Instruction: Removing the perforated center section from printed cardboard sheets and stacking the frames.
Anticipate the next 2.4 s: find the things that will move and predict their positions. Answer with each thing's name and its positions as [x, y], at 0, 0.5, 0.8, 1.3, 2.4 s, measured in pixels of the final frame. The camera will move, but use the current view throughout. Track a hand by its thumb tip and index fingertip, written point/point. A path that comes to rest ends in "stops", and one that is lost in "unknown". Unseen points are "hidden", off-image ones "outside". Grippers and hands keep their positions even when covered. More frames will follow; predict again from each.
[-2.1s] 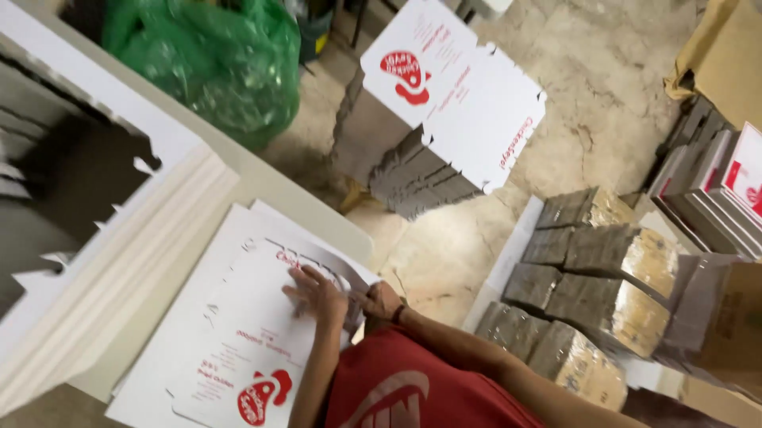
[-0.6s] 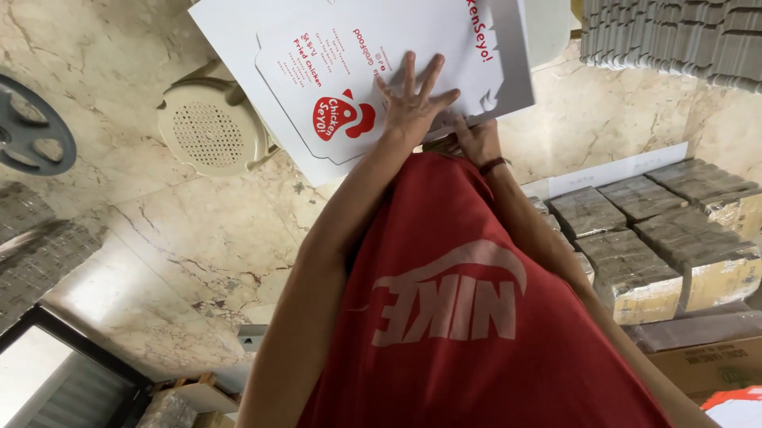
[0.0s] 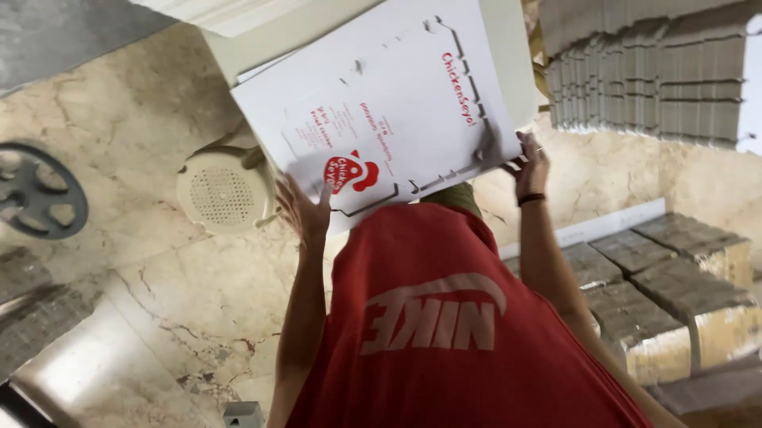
white cardboard frame: [495, 101] [475, 56] [472, 62] [440, 46] outside
left hand: [334, 185]/[290, 172] [331, 201]/[310, 206] [327, 204]/[309, 209] [326, 224]/[300, 230] outside
right hand: [527, 137]/[519, 140] [469, 96]/[500, 72] [474, 106]/[490, 87] [479, 113]/[487, 74] outside

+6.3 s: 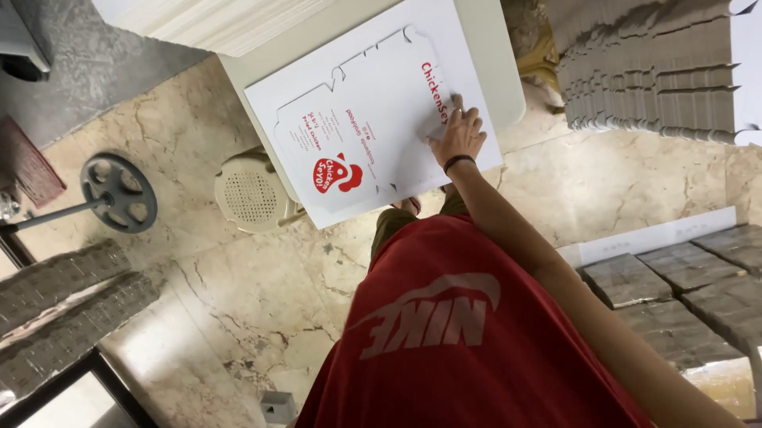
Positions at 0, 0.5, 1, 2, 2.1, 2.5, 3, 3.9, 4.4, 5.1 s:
printed die-cut box blank: [366, 119] [344, 157] outside outside outside outside hidden hidden hidden outside
printed perforated cardboard sheet: hidden [450, 105] [450, 105] [381, 107] [382, 106] [367, 110] [392, 116] stops
right hand: [429, 145]/[453, 120] [403, 154]/[405, 153] outside outside outside outside [488, 144]/[507, 142] [482, 145]/[490, 149] [484, 146]/[491, 148] [478, 140]/[502, 140]

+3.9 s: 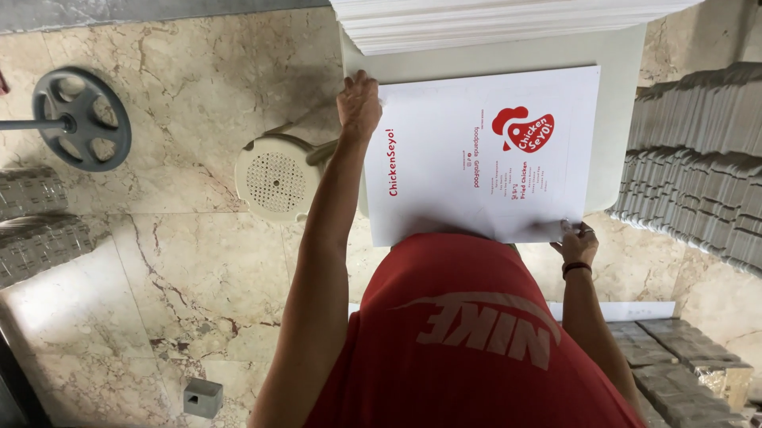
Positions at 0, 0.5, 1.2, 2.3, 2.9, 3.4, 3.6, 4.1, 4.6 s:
left hand: [365, 100]/[371, 92] [365, 98]/[370, 94] [552, 78]/[558, 68] [380, 241]/[367, 229] [379, 234]/[370, 226] [374, 186]/[352, 169] [368, 121]/[356, 91] [365, 98]/[361, 80] [353, 99]/[360, 83]
right hand: [562, 219]/[566, 223] [564, 219]/[565, 222] [566, 215]/[578, 218] [567, 216]/[571, 214] [565, 213]/[567, 210] [569, 211]/[578, 207] [576, 216]/[578, 211] [579, 221]/[588, 196] [577, 220]/[588, 198]

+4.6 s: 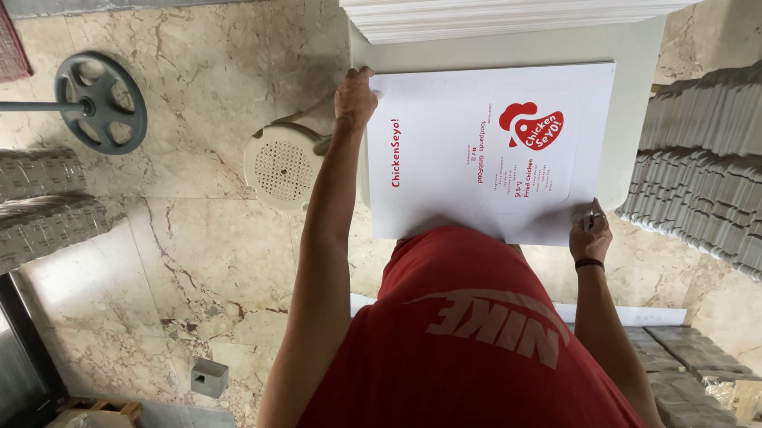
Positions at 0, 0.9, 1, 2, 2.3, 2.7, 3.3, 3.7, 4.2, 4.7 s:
printed perforated cardboard sheet: [486, 152] [487, 154] [488, 153] [470, 167] [479, 174] [466, 174] [484, 163] [484, 155] [491, 160] [512, 166]
left hand: [364, 90]/[371, 74] [557, 86]/[568, 78] [554, 85]/[564, 76] [381, 211]/[358, 185] [376, 125]/[358, 101] [372, 115]/[370, 100] [390, 115]/[379, 90] [536, 250]/[555, 225] [544, 254]/[562, 218] [560, 249]/[579, 221]
right hand: [584, 219]/[596, 198] [579, 219]/[618, 204] [572, 224]/[600, 211] [559, 225]/[557, 220] [567, 222]/[558, 225] [548, 239]/[545, 240] [567, 234]/[559, 229] [573, 225]/[559, 226] [585, 225]/[579, 229] [626, 218]/[597, 227]

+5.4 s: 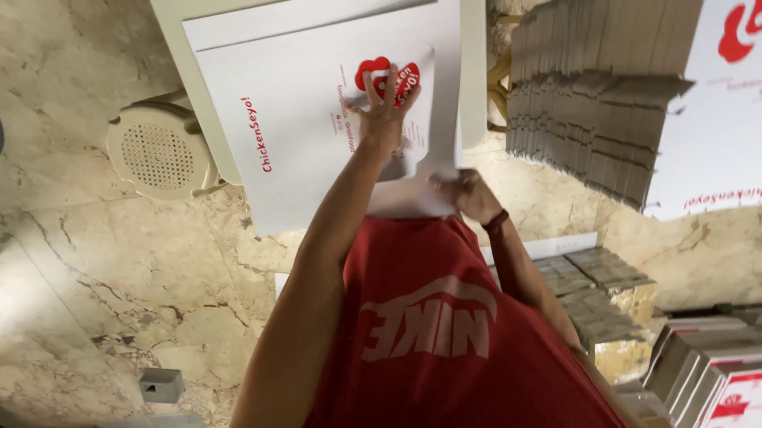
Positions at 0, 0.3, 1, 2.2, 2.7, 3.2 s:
printed perforated cardboard sheet: [331, 125] [336, 122] [348, 125] [342, 125] [329, 122] [344, 125]
left hand: [403, 145]/[421, 88] [389, 136]/[414, 87] [372, 133]/[395, 85] [346, 177]/[380, 143] [345, 182]/[381, 139] [336, 174]/[375, 147]
right hand: [464, 179]/[454, 185] [457, 89]/[450, 102] [410, 36]/[419, 47] [428, 189]/[422, 187] [392, 210]/[388, 197] [376, 193]/[376, 190]

